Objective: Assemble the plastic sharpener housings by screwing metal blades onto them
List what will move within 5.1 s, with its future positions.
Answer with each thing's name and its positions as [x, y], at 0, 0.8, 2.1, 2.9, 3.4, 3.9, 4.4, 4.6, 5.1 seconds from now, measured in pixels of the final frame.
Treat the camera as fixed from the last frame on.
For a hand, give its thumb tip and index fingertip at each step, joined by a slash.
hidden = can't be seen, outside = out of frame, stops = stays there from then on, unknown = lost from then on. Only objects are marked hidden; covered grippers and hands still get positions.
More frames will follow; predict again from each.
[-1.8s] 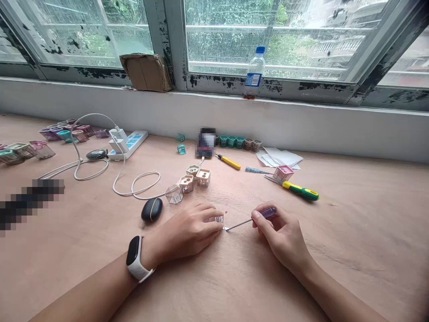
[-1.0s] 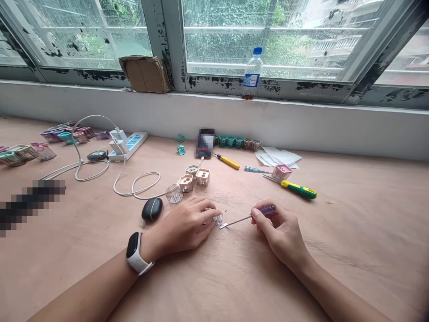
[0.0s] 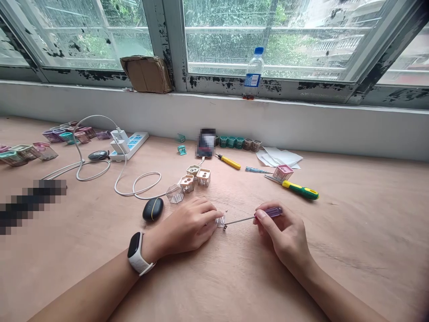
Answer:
left hand: [216, 224]/[224, 219] [216, 224]/[228, 214] [215, 224]/[226, 215] [215, 224]/[227, 213] [216, 224]/[226, 217] [218, 230]/[228, 221] [220, 231]/[226, 233] [221, 227]/[227, 229] [216, 220]/[223, 220]

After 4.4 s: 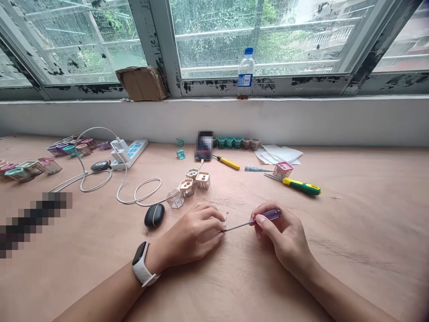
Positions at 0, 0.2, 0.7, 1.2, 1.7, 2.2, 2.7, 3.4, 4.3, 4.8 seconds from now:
small metal sharpener blade: hidden hidden hidden hidden [216, 232] [217, 232] [218, 235] [218, 235] [217, 238] [215, 241]
left hand: [221, 234]/[227, 235] [222, 229]/[228, 231] [216, 222]/[224, 222] [215, 222]/[220, 222] [215, 232]/[215, 231] [215, 228]/[215, 231] [216, 237]/[215, 238] [216, 233]/[213, 236] stops
right hand: [257, 213]/[256, 220] [256, 211]/[256, 219] [255, 207]/[256, 214] [255, 210]/[256, 216] [254, 211]/[255, 219] [255, 212]/[255, 219] [253, 212]/[254, 219] [254, 213]/[255, 221] [256, 206]/[258, 216] [255, 203]/[256, 213]

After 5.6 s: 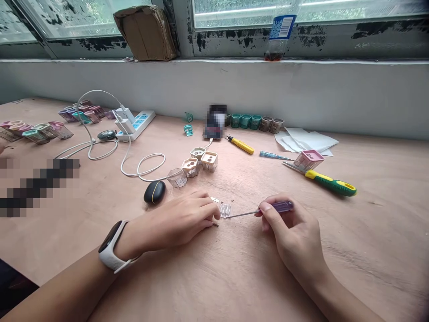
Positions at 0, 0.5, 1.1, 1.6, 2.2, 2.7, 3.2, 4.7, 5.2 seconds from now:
purple-handled screwdriver: [265, 210] [266, 210] [265, 210] [265, 211] [266, 210] [265, 211] [265, 211] [263, 212] [269, 227]
small metal sharpener blade: [216, 224] hidden hidden hidden hidden hidden hidden [219, 206] [220, 214]
right hand: [261, 202]/[262, 211] [262, 200]/[263, 210] [263, 202]/[263, 211] [264, 202]/[264, 212] [264, 202]/[264, 212] [262, 202]/[262, 211] [263, 202]/[263, 212] [263, 205]/[263, 213] [265, 202]/[262, 221]

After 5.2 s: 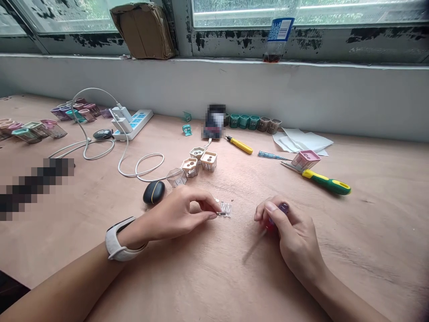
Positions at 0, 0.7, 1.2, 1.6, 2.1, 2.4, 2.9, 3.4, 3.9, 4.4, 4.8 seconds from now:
purple-handled screwdriver: [269, 225] [262, 250] [256, 244] [254, 243] [254, 243] [253, 238] [256, 234] stops
small clear plastic sharpener housing: [225, 209] [225, 209] [225, 209] [225, 209] [225, 209] [225, 209] [228, 221] stops
small metal sharpener blade: [221, 213] [234, 219] [232, 222] [231, 225] [231, 225] [231, 222] stops
left hand: [215, 213]/[223, 214] [232, 225]/[230, 222] [232, 232]/[230, 226] [230, 234]/[231, 228] [227, 226]/[228, 225] [222, 219]/[230, 202] [225, 226]/[235, 211] [226, 225]/[234, 224] [227, 226]/[236, 227] stops
right hand: [266, 201]/[262, 219] [240, 235]/[241, 220] [235, 235]/[235, 222] [234, 234]/[234, 223] [235, 232]/[234, 221] [238, 228]/[232, 217] [236, 228]/[231, 216] [235, 228]/[233, 221] stops

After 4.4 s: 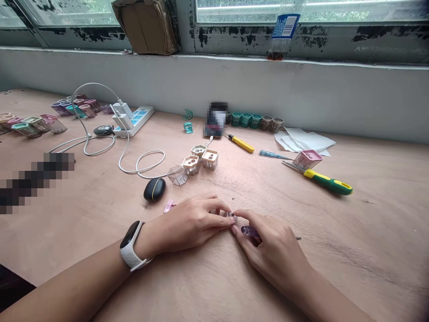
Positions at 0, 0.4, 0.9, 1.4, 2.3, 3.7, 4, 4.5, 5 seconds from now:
purple-handled screwdriver: [257, 233] [256, 232] [285, 232] [294, 217] [287, 210] [281, 214] [278, 218] [272, 221] [285, 219]
small clear plastic sharpener housing: [231, 218] [231, 218] [230, 220] [230, 220] [232, 220] [233, 221] [235, 223] [233, 223] [237, 233]
small metal sharpener blade: [233, 219] [233, 219] [231, 220] [231, 219] [233, 220] [233, 221] [234, 224] [233, 223] [237, 233]
left hand: [228, 226]/[239, 227] [229, 226]/[239, 226] [226, 224]/[233, 218] [226, 224]/[234, 219] [227, 223]/[238, 219] [226, 224]/[238, 220] [226, 226]/[240, 222] [226, 226]/[239, 222] [229, 235]/[242, 232]
right hand: [237, 226]/[232, 219] [237, 227]/[233, 220] [277, 231]/[269, 218] [300, 196]/[294, 221] [290, 172]/[294, 200] [275, 183]/[282, 209] [268, 187]/[276, 212] [259, 198]/[272, 225] [291, 183]/[292, 197]

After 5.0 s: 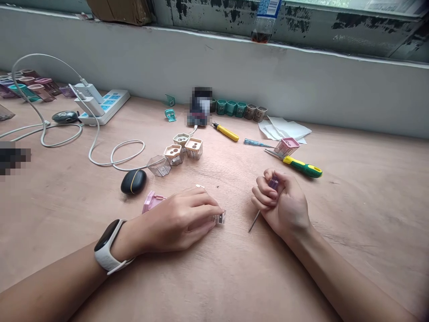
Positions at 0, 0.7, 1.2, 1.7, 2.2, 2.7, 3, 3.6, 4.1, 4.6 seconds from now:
small clear plastic sharpener housing: [219, 218] [222, 224] [222, 224] [221, 224] [221, 224] [221, 222] [222, 222] [221, 222] [221, 222] [214, 197]
small metal sharpener blade: [221, 218] [222, 225] [223, 224] [222, 224] [222, 224] [221, 222] [222, 222] [222, 222] [222, 222] [216, 197]
left hand: [213, 221]/[225, 217] [216, 228]/[228, 224] [215, 227]/[229, 225] [215, 227]/[229, 225] [214, 227]/[228, 224] [214, 227]/[229, 223] [214, 227]/[228, 223] [214, 227]/[228, 223] [214, 226]/[228, 223] [209, 205]/[221, 193]
right hand: [270, 168]/[271, 182] [272, 166]/[280, 184] [260, 164]/[270, 185] [250, 168]/[261, 187] [265, 164]/[274, 186] [251, 168]/[263, 189] [256, 167]/[267, 188] [259, 165]/[268, 186] [252, 170]/[264, 190] [267, 177]/[269, 188]

